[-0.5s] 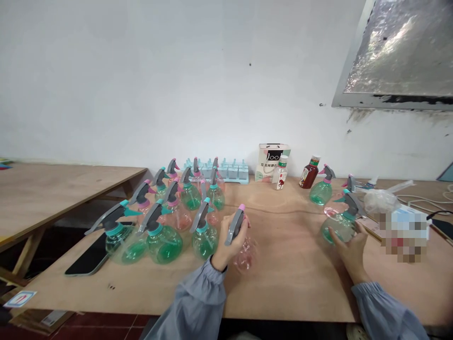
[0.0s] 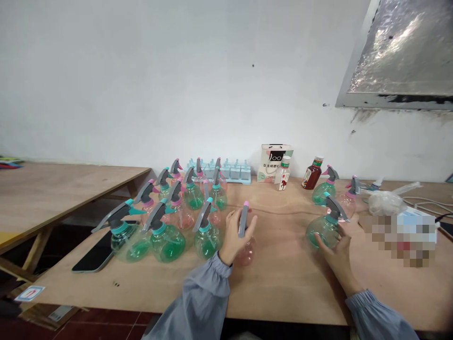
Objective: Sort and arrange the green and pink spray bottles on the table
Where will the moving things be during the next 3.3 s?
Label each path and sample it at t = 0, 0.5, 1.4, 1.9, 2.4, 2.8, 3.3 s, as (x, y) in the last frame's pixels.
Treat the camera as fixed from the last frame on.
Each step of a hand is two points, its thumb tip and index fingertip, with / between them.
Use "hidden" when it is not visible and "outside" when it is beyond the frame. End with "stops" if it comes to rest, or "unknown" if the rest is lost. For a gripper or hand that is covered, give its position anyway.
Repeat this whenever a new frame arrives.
pink spray bottle with gray trigger: (245, 242) (249, 225) (241, 179) stops
green spray bottle with teal collar: (325, 230) (320, 230) (295, 236) (271, 236) (256, 238) (254, 237) (255, 242)
pink spray bottle with gray trigger: (347, 202) (347, 202) (347, 202) (347, 202) (343, 204) (306, 218) (300, 219)
left hand: (254, 216)/(251, 212) (255, 230)/(246, 217) (249, 178)/(245, 178) (283, 219)/(273, 202) (261, 211)/(258, 207) (254, 208)/(253, 213) (260, 215)/(260, 213)
right hand: (315, 234)/(335, 223) (310, 236)/(329, 223) (287, 246)/(305, 231) (287, 244)/(293, 226) (331, 199)/(353, 199) (297, 218)/(312, 208) (290, 222)/(304, 211)

